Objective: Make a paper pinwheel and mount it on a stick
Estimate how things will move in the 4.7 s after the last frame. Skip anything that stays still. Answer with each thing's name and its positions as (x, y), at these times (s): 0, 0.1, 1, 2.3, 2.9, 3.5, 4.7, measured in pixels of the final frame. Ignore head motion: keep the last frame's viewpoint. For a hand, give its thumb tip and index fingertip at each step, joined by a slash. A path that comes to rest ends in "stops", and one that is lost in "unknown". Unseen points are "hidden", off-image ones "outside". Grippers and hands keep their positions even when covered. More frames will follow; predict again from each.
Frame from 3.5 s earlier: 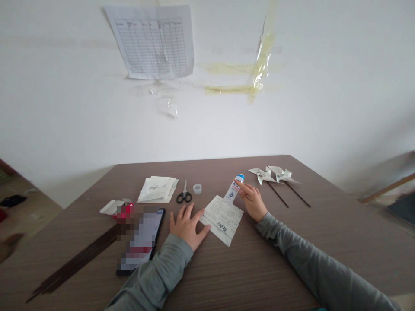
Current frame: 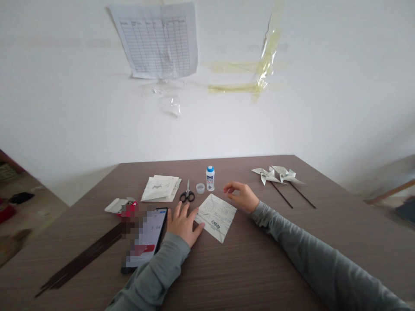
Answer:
left hand: (198, 222)/(198, 209) (198, 222)/(199, 209) (204, 223)/(206, 212) (206, 226)/(209, 211) (211, 227)/(210, 211) (209, 226)/(215, 214) (211, 227)/(217, 216)
right hand: (223, 196)/(223, 193) (225, 205)/(225, 204) (222, 230)/(220, 225) (224, 218)/(220, 225) (224, 215)/(221, 219) (225, 217)/(221, 221) (226, 219)/(219, 219)

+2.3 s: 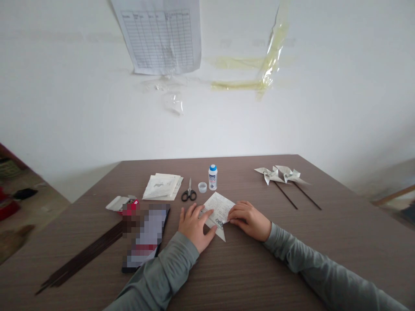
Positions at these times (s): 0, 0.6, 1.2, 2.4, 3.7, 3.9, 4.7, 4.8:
left hand: (210, 226)/(212, 211) (214, 228)/(214, 211) (212, 227)/(219, 214) stops

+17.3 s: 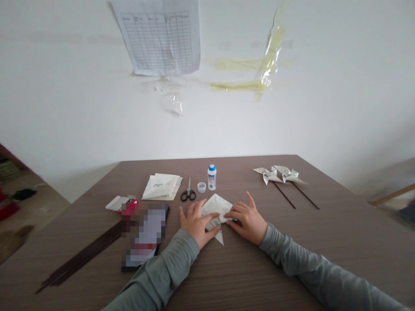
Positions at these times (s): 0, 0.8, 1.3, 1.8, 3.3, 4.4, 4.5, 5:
left hand: (213, 228)/(217, 217) (213, 227)/(215, 210) (204, 220)/(209, 210) (208, 216)/(213, 206) (211, 225)/(215, 214) (210, 224)/(211, 208) (209, 222)/(209, 206) (205, 220)/(201, 207)
right hand: (227, 219)/(222, 221) (227, 220)/(221, 221) (233, 212)/(221, 209) (228, 221)/(218, 217) (229, 214)/(220, 210) (230, 200)/(220, 190) (228, 194)/(217, 185) (216, 187)/(204, 180)

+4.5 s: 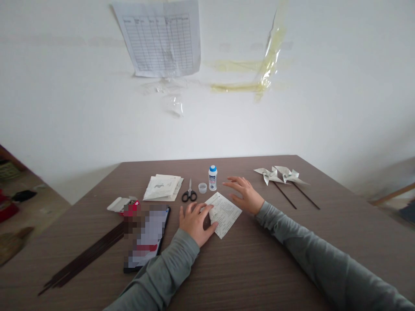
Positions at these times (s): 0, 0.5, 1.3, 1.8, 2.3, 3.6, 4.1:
white glue bottle with blue top: (213, 178) (213, 178) (224, 179) (236, 186) (238, 187) (227, 193) (225, 195)
left hand: (212, 222)/(212, 207) (209, 221)/(204, 208) (208, 222)/(204, 207) (209, 222)/(204, 207) (209, 222)/(205, 206) (208, 227)/(212, 208) (213, 226)/(208, 209)
right hand: (231, 194)/(220, 185) (218, 187)/(207, 181) (231, 187)/(217, 181) (244, 194)/(230, 190) (245, 191)/(231, 188) (220, 200)/(225, 201) (217, 202)/(225, 204)

